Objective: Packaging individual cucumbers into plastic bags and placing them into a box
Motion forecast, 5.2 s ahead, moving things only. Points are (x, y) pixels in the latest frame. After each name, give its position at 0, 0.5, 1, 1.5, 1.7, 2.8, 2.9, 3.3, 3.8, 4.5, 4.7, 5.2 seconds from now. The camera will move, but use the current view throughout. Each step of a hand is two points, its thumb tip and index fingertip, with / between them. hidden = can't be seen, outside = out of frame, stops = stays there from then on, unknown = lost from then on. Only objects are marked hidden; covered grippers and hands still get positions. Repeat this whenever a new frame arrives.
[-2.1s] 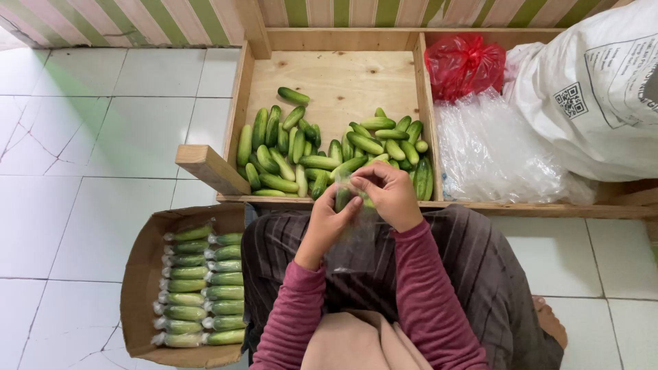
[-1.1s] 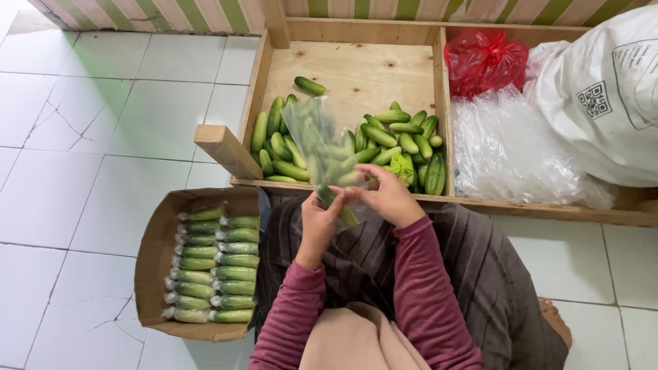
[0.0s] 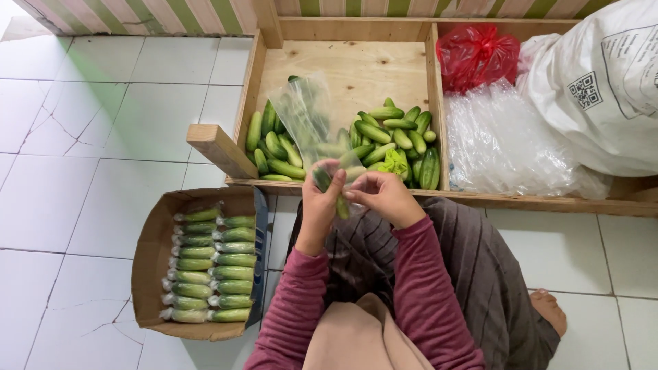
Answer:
small green cucumber: (332, 192) (326, 194) (345, 209) (343, 192) (347, 186) (345, 181) (345, 182) (347, 182) (347, 189) (350, 204) (365, 217) (375, 217)
clear plastic bag: (317, 141) (310, 147) (365, 168) (340, 146) (340, 137) (329, 131) (326, 135) (322, 137) (329, 140) (357, 164) (385, 176) (392, 176)
left hand: (338, 170)/(333, 163) (336, 172)/(331, 156) (374, 204)/(370, 175) (357, 173)/(350, 149) (361, 165)/(354, 143) (342, 161)/(355, 156) (323, 163)/(358, 162) (338, 168)/(349, 164) (352, 165)/(344, 167) (359, 179)/(363, 180) (380, 194)/(383, 195) (396, 201)/(390, 199)
right hand: (342, 197)/(348, 192) (356, 192)/(360, 183) (368, 150)/(369, 144) (359, 178)/(358, 165) (355, 191)/(355, 179) (347, 191)/(350, 179) (346, 193)/(349, 178) (350, 193)/(353, 177) (344, 201)/(352, 180) (380, 182)/(378, 168) (386, 184)/(385, 168) (405, 172)/(405, 164)

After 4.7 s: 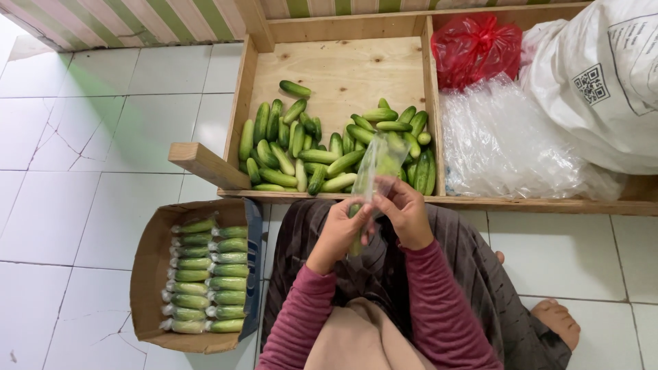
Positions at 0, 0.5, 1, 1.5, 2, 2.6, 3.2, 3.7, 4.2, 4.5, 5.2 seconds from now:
small green cucumber: (355, 228) (362, 230) (347, 220) (348, 216) (336, 226) (364, 246) (345, 201) (347, 207) (342, 204) (331, 204) (312, 183)
clear plastic bag: (373, 186) (379, 187) (327, 176) (326, 171) (347, 185) (389, 213) (307, 150) (309, 159) (306, 160) (301, 157) (289, 138)
left hand: (369, 205)/(374, 205) (383, 214)/(379, 210) (340, 195)/(359, 180) (364, 200)/(365, 179) (362, 227)/(374, 198) (384, 253)/(403, 232) (349, 185)/(349, 154) (330, 202)/(347, 161) (344, 200)/(349, 165) (338, 197)/(343, 168) (308, 165)/(318, 147)
right hand: (372, 196)/(372, 179) (392, 183)/(391, 174) (352, 213)/(357, 191) (358, 206)/(360, 201) (370, 206)/(372, 181) (455, 174)/(443, 153) (346, 211)/(351, 194) (338, 215)/(346, 196) (341, 216)/(348, 197) (336, 214)/(337, 201) (312, 187)/(316, 174)

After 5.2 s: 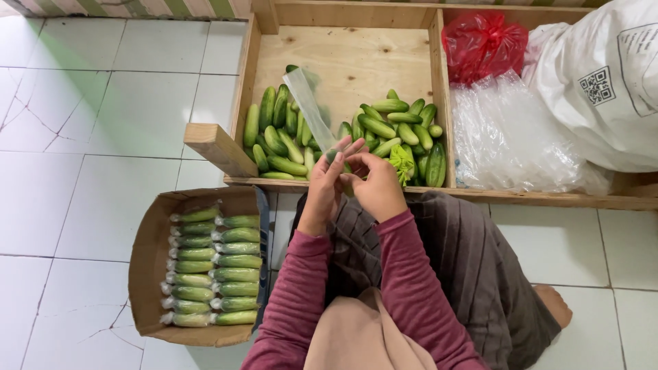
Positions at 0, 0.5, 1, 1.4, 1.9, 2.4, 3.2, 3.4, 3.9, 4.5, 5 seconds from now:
small green cucumber: (340, 173) (336, 177) (344, 170) (344, 175) (332, 184) (331, 196) (357, 200) (361, 197) (389, 197) (384, 143) (370, 164)
clear plastic bag: (319, 125) (318, 125) (330, 121) (331, 125) (320, 135) (340, 147) (371, 166) (380, 158) (386, 188) (378, 144) (361, 153)
left hand: (340, 154)/(348, 136) (338, 156)/(345, 140) (347, 151)/(355, 136) (355, 149)/(365, 135) (339, 148)/(344, 140) (348, 158)/(349, 172) (377, 170)/(376, 178) (376, 166)/(373, 172) (377, 163)/(377, 158) (359, 133)/(355, 133) (364, 150)/(358, 150)
right hand: (340, 177)/(344, 163) (336, 178)/(336, 167) (343, 173)/(344, 162) (344, 175)/(343, 165) (338, 177)/(334, 174) (338, 159)/(346, 141) (410, 131)/(407, 131) (411, 137)/(414, 133) (410, 146)/(411, 139) (361, 164)/(366, 157) (366, 162)/(363, 162)

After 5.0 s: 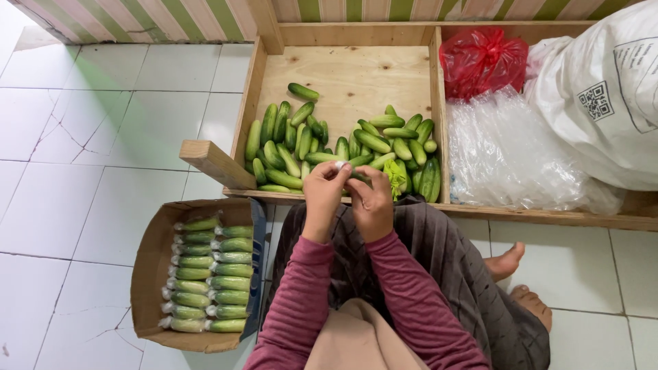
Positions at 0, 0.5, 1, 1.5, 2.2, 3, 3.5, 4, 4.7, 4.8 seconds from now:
small green cucumber: (356, 181) (366, 201) (357, 209) (372, 212) (364, 220) (347, 224) (330, 246) (303, 251) (233, 238) (230, 232)
clear plastic bag: (347, 171) (359, 188) (353, 201) (371, 209) (363, 215) (346, 218) (329, 239) (303, 243) (226, 236) (224, 230)
left hand: (352, 167)/(347, 167) (358, 177)/(356, 175) (345, 179)/(348, 182) (364, 186)/(360, 183) (361, 193)/(356, 192) (345, 196)/(342, 184) (339, 204)/(336, 194) (325, 223)/(317, 196) (214, 227)/(218, 224) (209, 229)/(217, 225)
right hand: (348, 179)/(346, 180) (358, 177)/(359, 178) (343, 187)/(343, 188) (368, 173)/(366, 177) (358, 181)/(361, 172) (352, 193)/(348, 182) (336, 205)/(337, 199) (329, 189)/(332, 191) (259, 245)/(257, 227) (257, 241)/(255, 222)

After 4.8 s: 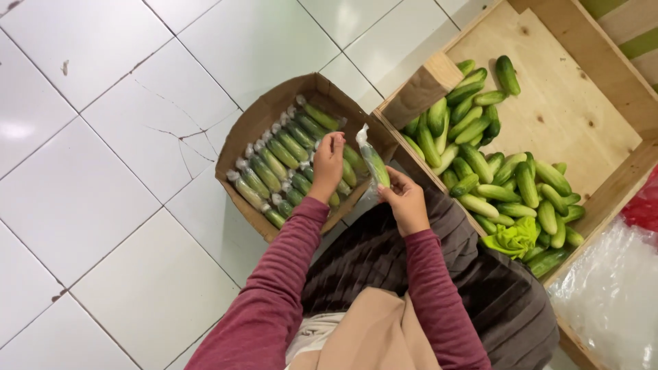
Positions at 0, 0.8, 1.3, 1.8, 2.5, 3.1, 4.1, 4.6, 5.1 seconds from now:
small green cucumber: (375, 166) (336, 117) (329, 112) (324, 116) stops
clear plastic bag: (372, 160) (332, 113) (325, 109) (321, 113) stops
lime green cloth: (513, 237) (513, 237) (513, 237) (513, 237) (508, 235) (513, 238) (513, 238) (502, 231) (485, 219)
left hand: (340, 135)/(343, 134) (334, 142)/(327, 125) (334, 143)/(329, 127) (329, 139)/(325, 123) (510, 222)/(511, 217) (502, 240)/(499, 232) (487, 206)/(493, 200) (473, 195)/(480, 181) (475, 186)/(475, 178)
right hand: (378, 187)/(385, 168) (341, 136)/(347, 126) (333, 138)/(340, 128) (376, 165)/(374, 154) (527, 251)/(520, 245) (542, 337)/(505, 332) (522, 342)/(523, 337) (488, 231)/(505, 223) (492, 224)/(498, 221)

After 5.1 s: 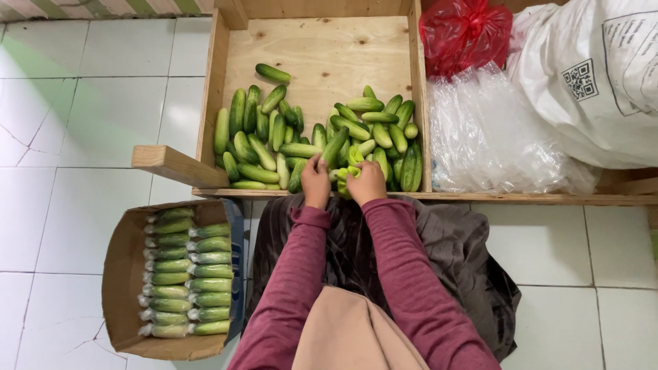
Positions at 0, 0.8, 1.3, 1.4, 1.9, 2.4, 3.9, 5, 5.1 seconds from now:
lime green cloth: (347, 175) (339, 170) (342, 171) (344, 174) (315, 200) (322, 204) (314, 179) (318, 189) (312, 187)
long green cucumber: (334, 147) (332, 190) (331, 190) (332, 190) (295, 178) (317, 190) (315, 188) (321, 210) (316, 207)
left hand: (322, 159)/(320, 153) (333, 182)/(335, 176) (329, 189)/(333, 179) (331, 191)/(335, 182) (293, 176)/(297, 171) (314, 184)/(323, 178) (313, 173)/(319, 169) (316, 175)/(323, 170) (309, 176)/(317, 169)
right hand: (352, 174)/(358, 166) (346, 164)/(347, 147) (335, 166)/(349, 146) (341, 161)/(350, 152) (307, 194)/(311, 174) (321, 180)/(320, 164) (309, 193)/(314, 165) (316, 176)/(322, 158) (305, 187)/(310, 162)

